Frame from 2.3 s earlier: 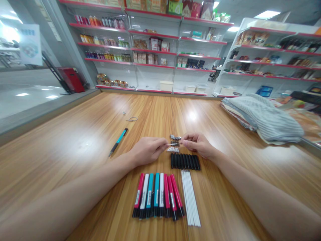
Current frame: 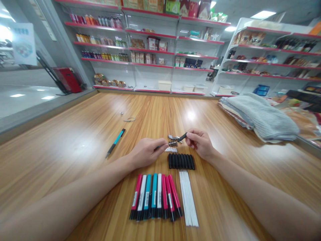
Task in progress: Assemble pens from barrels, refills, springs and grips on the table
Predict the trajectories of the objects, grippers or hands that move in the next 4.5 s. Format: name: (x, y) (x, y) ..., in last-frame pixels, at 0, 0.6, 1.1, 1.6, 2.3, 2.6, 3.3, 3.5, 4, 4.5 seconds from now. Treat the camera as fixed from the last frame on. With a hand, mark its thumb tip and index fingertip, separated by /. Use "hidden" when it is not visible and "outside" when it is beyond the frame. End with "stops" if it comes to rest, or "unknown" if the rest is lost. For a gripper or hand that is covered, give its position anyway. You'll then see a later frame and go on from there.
black rubber pen grip: (183, 137) (182, 138) (181, 139) (176, 141) (170, 145) stops
left hand: (166, 148)/(164, 150) (167, 148)/(170, 145) (166, 147)/(167, 147) (167, 147)/(165, 148) (167, 150)/(165, 147) (167, 149)/(166, 146) (167, 149)/(165, 148) stops
right hand: (188, 135)/(187, 139) (186, 139)/(185, 139) (185, 141)/(184, 139) (182, 145)/(180, 140) (178, 148)/(174, 143) (177, 148)/(174, 143) (176, 148)/(174, 144) (176, 148)/(174, 146) stops

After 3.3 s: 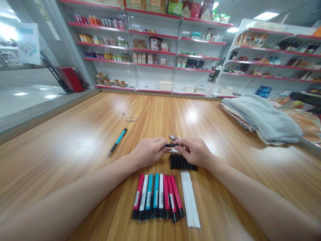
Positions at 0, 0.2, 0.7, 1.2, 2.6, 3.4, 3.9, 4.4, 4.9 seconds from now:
right hand: (178, 148)/(176, 144) (177, 149)/(176, 146) (177, 151)/(176, 148) (177, 150)/(175, 147) (177, 151)/(179, 153) (182, 142)/(183, 143) (184, 144)/(185, 145) (188, 137)/(188, 141) (186, 135)/(187, 139)

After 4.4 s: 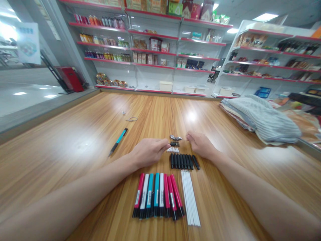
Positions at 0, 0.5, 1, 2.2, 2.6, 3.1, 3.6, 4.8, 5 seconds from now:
silver cone pen tip: hidden (184, 136) (181, 140) (176, 145) hidden hidden hidden hidden hidden
left hand: (169, 147)/(164, 149) (170, 148)/(167, 147) (169, 147)/(165, 149) (169, 150)/(168, 149) (169, 149)/(167, 148) (170, 150)/(167, 149) (167, 149)/(164, 151) (169, 151)/(173, 148) (170, 152)/(172, 148)
right hand: (188, 137)/(188, 141) (186, 135)/(188, 139) (184, 140)/(182, 140) (178, 149)/(177, 144) (179, 148)/(176, 144) (180, 149)/(178, 149) (181, 150)/(181, 151) (182, 151)/(185, 154) (182, 152)/(185, 155)

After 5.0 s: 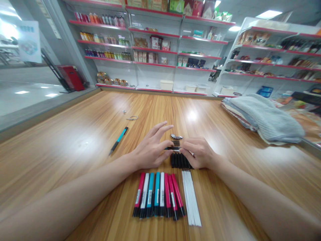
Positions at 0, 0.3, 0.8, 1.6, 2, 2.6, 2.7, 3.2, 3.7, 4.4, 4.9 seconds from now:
turquoise pen barrel with refill: (167, 148) (167, 148) (167, 148) (166, 135) (166, 135) (164, 133) (164, 133) (163, 135) (164, 138) (167, 137) (169, 136)
black rubber pen grip: (176, 148) (176, 147) (176, 148) (181, 138) (181, 137) (180, 137) (179, 137) (179, 138) (180, 140) (183, 140) (185, 137)
left hand: (171, 151)/(173, 147) (170, 151)/(172, 148) (170, 150)/(171, 147) (157, 130)/(157, 133) (156, 126)/(155, 139) (157, 126)/(157, 136) (158, 127)/(159, 135) (158, 128)/(164, 133) (160, 129)/(165, 136) (162, 133)/(163, 141) (163, 134)/(163, 139)
right hand: (183, 151)/(186, 154) (183, 151)/(186, 154) (183, 151)/(187, 154) (189, 143)/(191, 147) (190, 142)/(191, 146) (186, 141)/(189, 144) (185, 141)/(188, 144) (183, 144)/(186, 143) (185, 143)/(190, 148) (191, 140)/(197, 149) (193, 137)/(199, 148)

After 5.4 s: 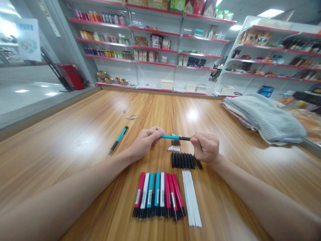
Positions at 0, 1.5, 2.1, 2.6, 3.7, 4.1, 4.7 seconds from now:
turquoise pen barrel with refill: (168, 137) (169, 135) (160, 127) (158, 138) (157, 141) stops
black rubber pen grip: (185, 139) (185, 138) (174, 133) (162, 153) (158, 156) stops
silver cone pen tip: hidden hidden (181, 136) (164, 161) (158, 165) (160, 166) (161, 165)
left hand: (163, 132)/(158, 144) (162, 134)/(163, 135) (155, 123)/(155, 126) (158, 127)/(157, 123) (160, 128)/(156, 127) stops
right hand: (192, 139)/(194, 146) (194, 137)/(202, 148) (187, 144)/(193, 152) (187, 141)/(197, 151) stops

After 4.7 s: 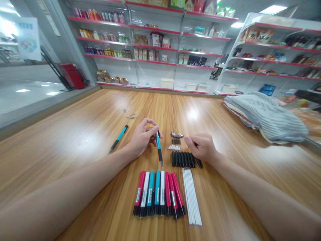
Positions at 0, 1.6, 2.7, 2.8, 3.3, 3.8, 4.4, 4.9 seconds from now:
turquoise pen barrel with refill: (158, 140) (157, 121) (114, 134) (112, 134) (114, 135) (116, 135) stops
black rubber pen grip: (160, 155) (169, 130) (109, 143) (105, 144) (108, 143) (109, 144) stops
silver cone pen tip: (161, 163) (176, 135) (106, 149) (101, 150) (104, 149) (105, 150) stops
left hand: (160, 127)/(156, 126) (151, 115)/(151, 115) unknown
right hand: (187, 140)/(198, 149) (186, 139)/(182, 135) (187, 137)/(184, 138) stops

